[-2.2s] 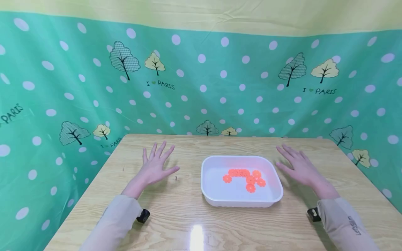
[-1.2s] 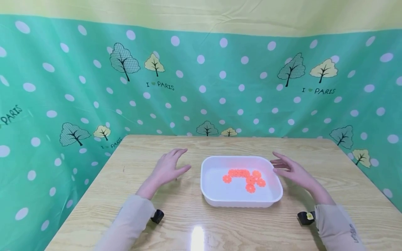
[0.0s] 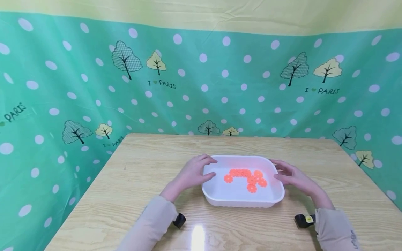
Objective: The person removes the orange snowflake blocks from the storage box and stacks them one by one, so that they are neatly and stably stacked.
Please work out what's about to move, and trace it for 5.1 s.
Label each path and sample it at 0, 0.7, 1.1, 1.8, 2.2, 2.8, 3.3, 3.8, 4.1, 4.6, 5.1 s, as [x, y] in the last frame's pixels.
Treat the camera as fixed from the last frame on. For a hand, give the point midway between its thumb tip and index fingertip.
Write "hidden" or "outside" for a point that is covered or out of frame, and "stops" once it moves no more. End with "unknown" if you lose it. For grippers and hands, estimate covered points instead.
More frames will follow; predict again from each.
left hand: [214, 169] [225, 173] [226, 174] [229, 181] [232, 183] [230, 185] [230, 185] [230, 184] [230, 185] [230, 184] [232, 181]

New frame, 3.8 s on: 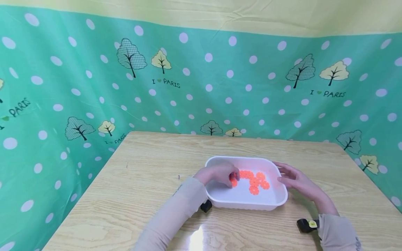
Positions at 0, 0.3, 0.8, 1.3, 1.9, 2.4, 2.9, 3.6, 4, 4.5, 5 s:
orange snowflake block: [234, 183] [233, 182] [234, 182] [236, 179] [236, 173] [232, 170] [223, 167] [218, 165] [212, 164] [204, 163] [194, 167]
left hand: [233, 185] [232, 186] [232, 185] [234, 183] [236, 177] [233, 174] [224, 171] [218, 168] [212, 167] [204, 166] [193, 169]

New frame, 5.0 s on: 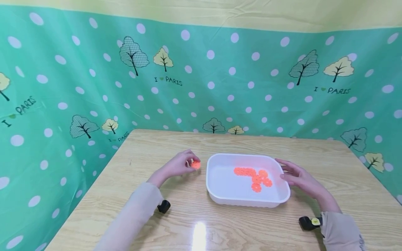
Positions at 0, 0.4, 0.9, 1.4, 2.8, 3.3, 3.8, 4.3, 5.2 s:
orange snowflake block: [196, 165] [185, 168] [180, 171] [178, 172] hidden hidden hidden [178, 172] [178, 172]
left hand: [195, 167] [184, 171] [179, 174] [177, 175] [187, 171] [195, 174] [209, 176] [224, 178] [236, 177]

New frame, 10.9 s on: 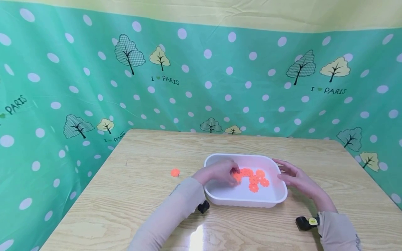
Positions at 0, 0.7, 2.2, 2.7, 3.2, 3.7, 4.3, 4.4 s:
orange snowflake block: [237, 177] [233, 172] [211, 162] [201, 161] [190, 163] [179, 167] [176, 169] [175, 170]
left hand: [236, 180] [232, 175] [211, 164] [200, 163] [188, 165] [178, 169] [174, 172] [173, 172]

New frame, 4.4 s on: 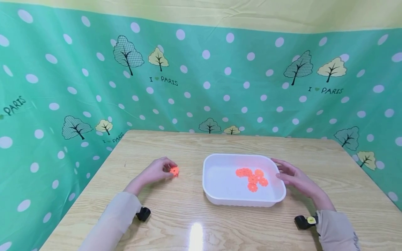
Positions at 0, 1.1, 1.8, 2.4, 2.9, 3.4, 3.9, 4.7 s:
left hand: [172, 172] [173, 174] [171, 173] [177, 167] [194, 163] [211, 165] [223, 168] [238, 174]

